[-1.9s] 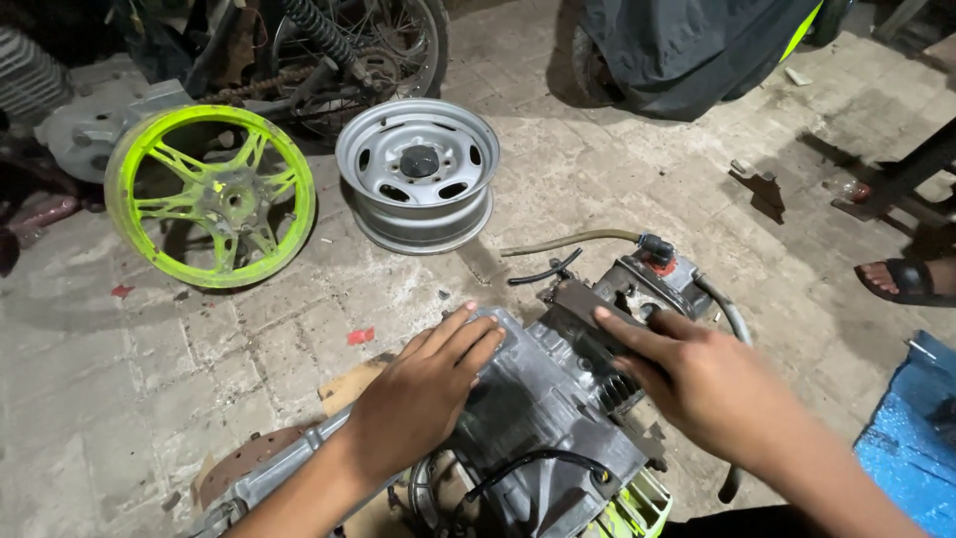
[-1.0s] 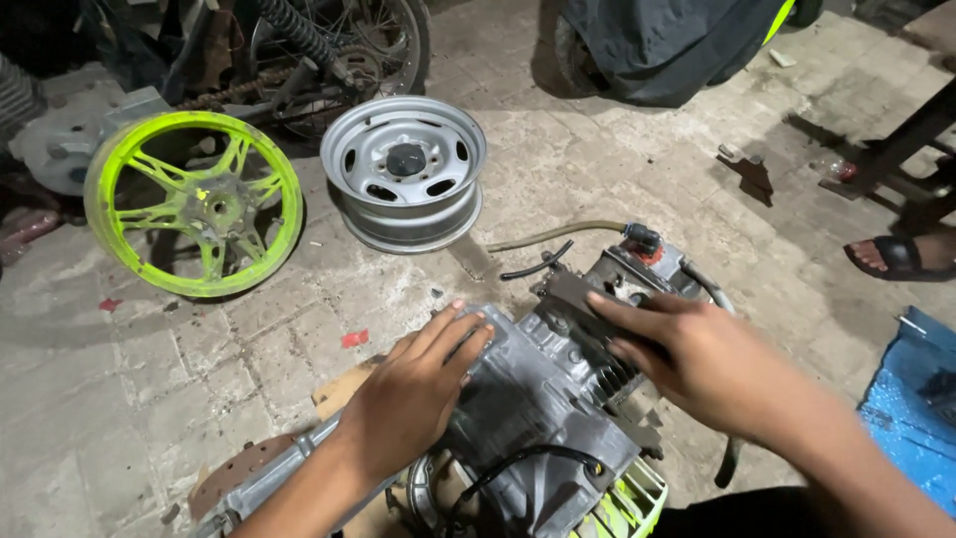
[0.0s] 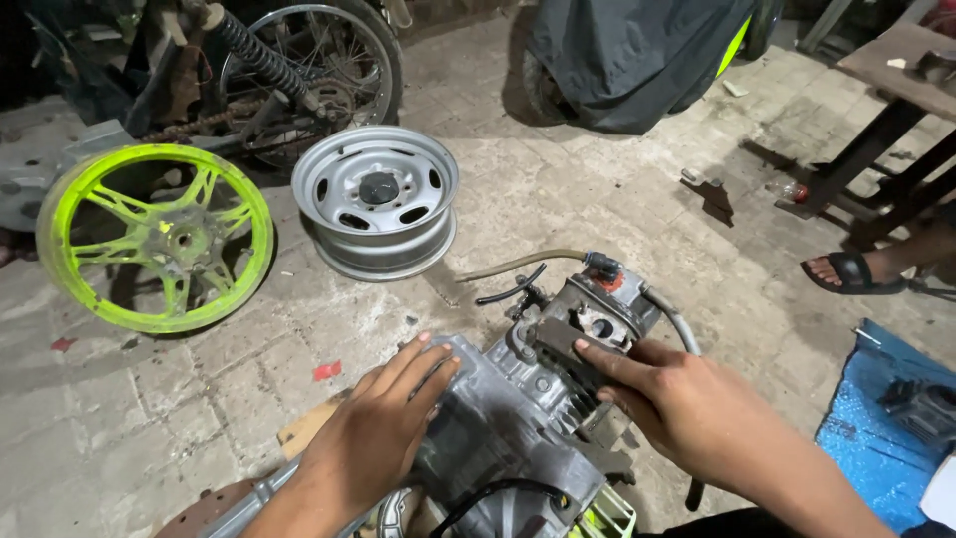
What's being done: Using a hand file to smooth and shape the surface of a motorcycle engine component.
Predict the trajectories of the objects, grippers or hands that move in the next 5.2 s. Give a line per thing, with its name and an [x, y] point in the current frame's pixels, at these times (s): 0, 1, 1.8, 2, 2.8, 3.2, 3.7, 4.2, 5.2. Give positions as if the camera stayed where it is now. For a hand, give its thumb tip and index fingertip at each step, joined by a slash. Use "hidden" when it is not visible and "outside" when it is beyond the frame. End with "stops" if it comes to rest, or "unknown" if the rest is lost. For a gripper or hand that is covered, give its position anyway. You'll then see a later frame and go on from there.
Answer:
wooden-handled wire brush: [568, 342] [566, 340] [565, 338] [564, 333] [555, 330] [544, 311] [566, 302] [556, 298] [581, 341]
right hand: [615, 392]/[586, 352] [614, 389]/[582, 351] [616, 392]/[582, 352] [620, 387]/[585, 346] [598, 384]/[574, 337] [577, 363]/[559, 313] [588, 363]/[577, 311] [576, 353]/[575, 302] [635, 417]/[603, 354]

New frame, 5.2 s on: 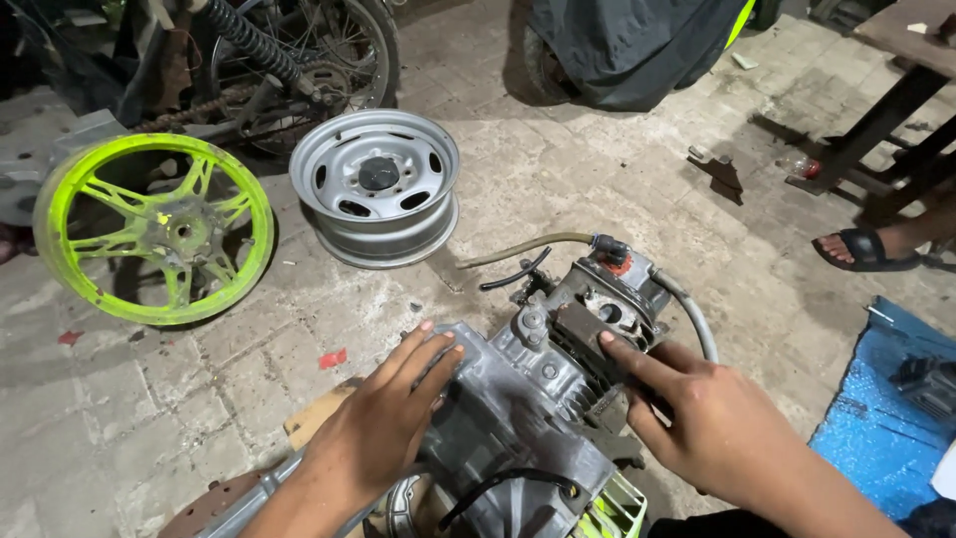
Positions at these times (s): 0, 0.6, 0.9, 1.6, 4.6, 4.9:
wooden-handled wire brush: [586, 329] [571, 343] outside hidden hidden hidden
left hand: [421, 409]/[454, 352] [407, 415]/[456, 350] [432, 384]/[446, 354] [402, 452]/[408, 381] [407, 451]/[398, 397] [429, 465]/[434, 407]
right hand: [641, 404]/[608, 341] [622, 427]/[599, 352] outside unknown

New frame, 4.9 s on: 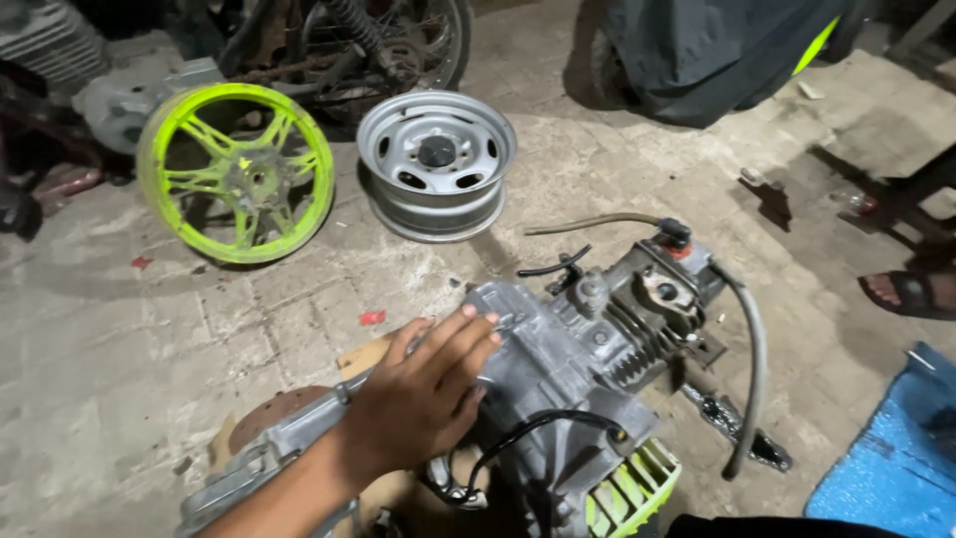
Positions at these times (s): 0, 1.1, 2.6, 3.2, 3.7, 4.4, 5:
wooden-handled wire brush: hidden [584, 361] [443, 512] hidden hidden hidden hidden
left hand: [479, 388]/[493, 334] [463, 395]/[466, 321] [455, 365]/[472, 310] [458, 372]/[468, 317] [455, 372]/[466, 317] [453, 376]/[465, 327] [409, 407]/[427, 340]

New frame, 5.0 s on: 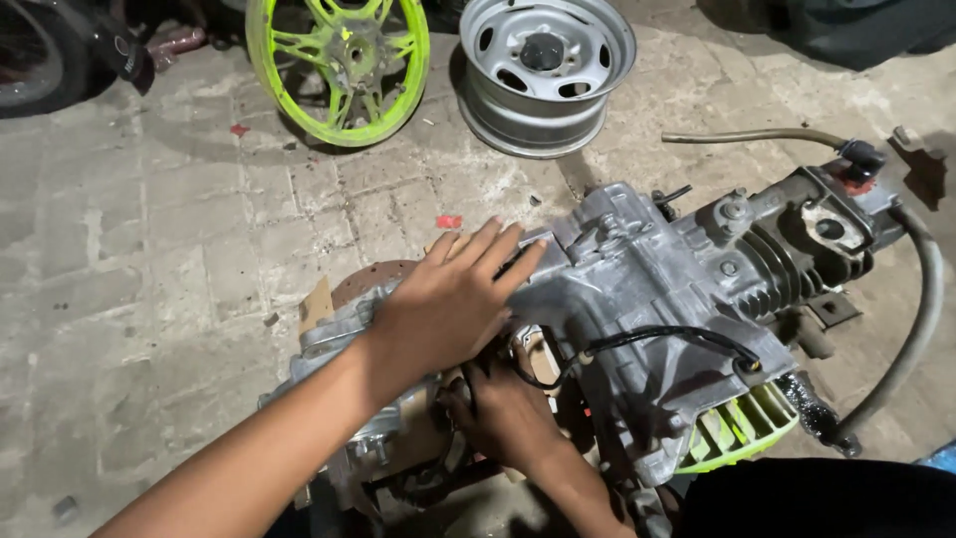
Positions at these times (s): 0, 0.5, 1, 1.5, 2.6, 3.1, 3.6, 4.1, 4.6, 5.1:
curved metal brake shoe: [535, 359] [535, 359] [535, 359] [535, 359] [535, 359] [535, 359] [535, 359] [535, 359] [493, 374] [495, 371]
left hand: [502, 294]/[537, 227] [514, 312]/[538, 242] [513, 307]/[537, 237] [510, 302]/[533, 240] [520, 305]/[529, 244] [521, 300]/[534, 241] [507, 297]/[542, 240] [542, 303]/[543, 239] [526, 302]/[544, 240] [514, 295]/[543, 235]
right hand: [451, 398]/[462, 349] [442, 400]/[464, 358] [442, 426]/[450, 372] [443, 414]/[444, 383] [392, 466]/[397, 438] [409, 477]/[416, 425] [509, 429]/[534, 380] [521, 421]/[524, 391] [509, 420]/[494, 392] [501, 357]/[521, 328]

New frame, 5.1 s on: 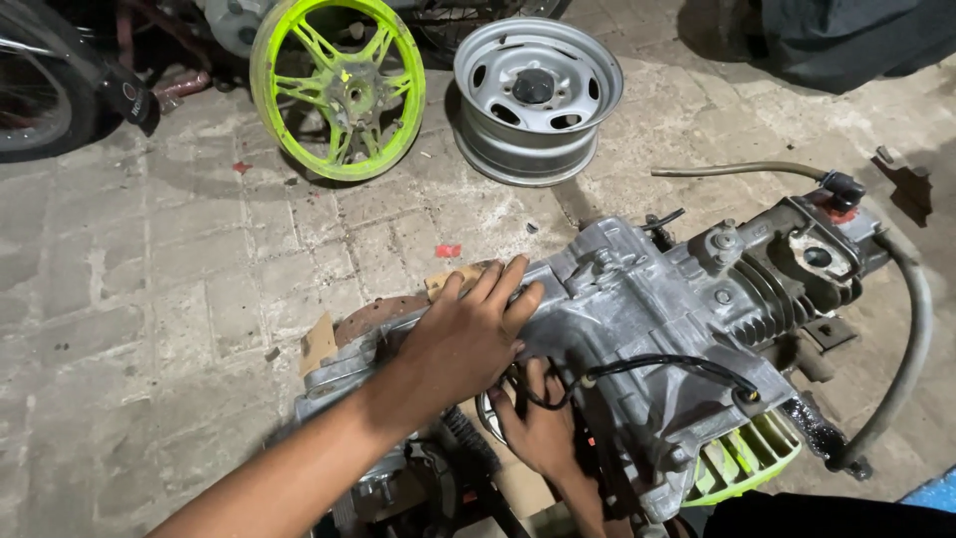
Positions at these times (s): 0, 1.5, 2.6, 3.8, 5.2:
curved metal brake shoe: [488, 414] [482, 419] hidden [526, 400] [531, 396]
right hand: [497, 395]/[516, 365] [496, 420]/[510, 382] [453, 419]/[472, 406] [476, 426]/[487, 396] [471, 417]/[463, 399]

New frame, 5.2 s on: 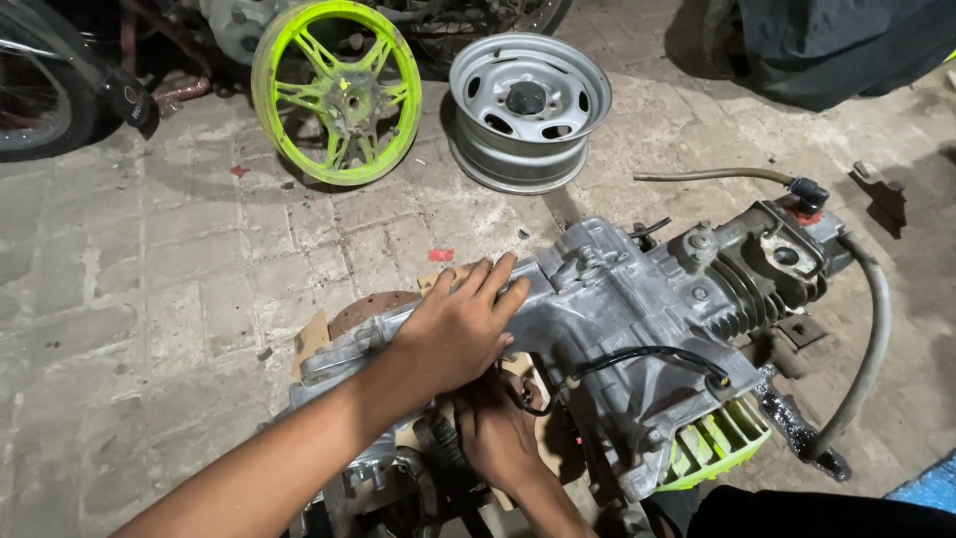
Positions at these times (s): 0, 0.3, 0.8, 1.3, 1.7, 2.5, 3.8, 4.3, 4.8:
curved metal brake shoe: [518, 389] [518, 389] [518, 389] hidden hidden [521, 385] [499, 415] stops
left hand: [503, 335]/[519, 273] [503, 334]/[520, 272] [499, 336]/[518, 274] [497, 333]/[516, 271] [498, 333]/[516, 271] [503, 332]/[520, 272] [510, 332]/[519, 272] [467, 356]/[470, 264] [466, 350]/[451, 304]
right hand: [462, 406]/[454, 389] [455, 413]/[455, 384] [449, 403]/[454, 379] [448, 402]/[457, 379] [449, 401]/[459, 379] [461, 421]/[462, 387] [454, 501]/[466, 441] [476, 459]/[485, 466] [512, 490]/[518, 470]

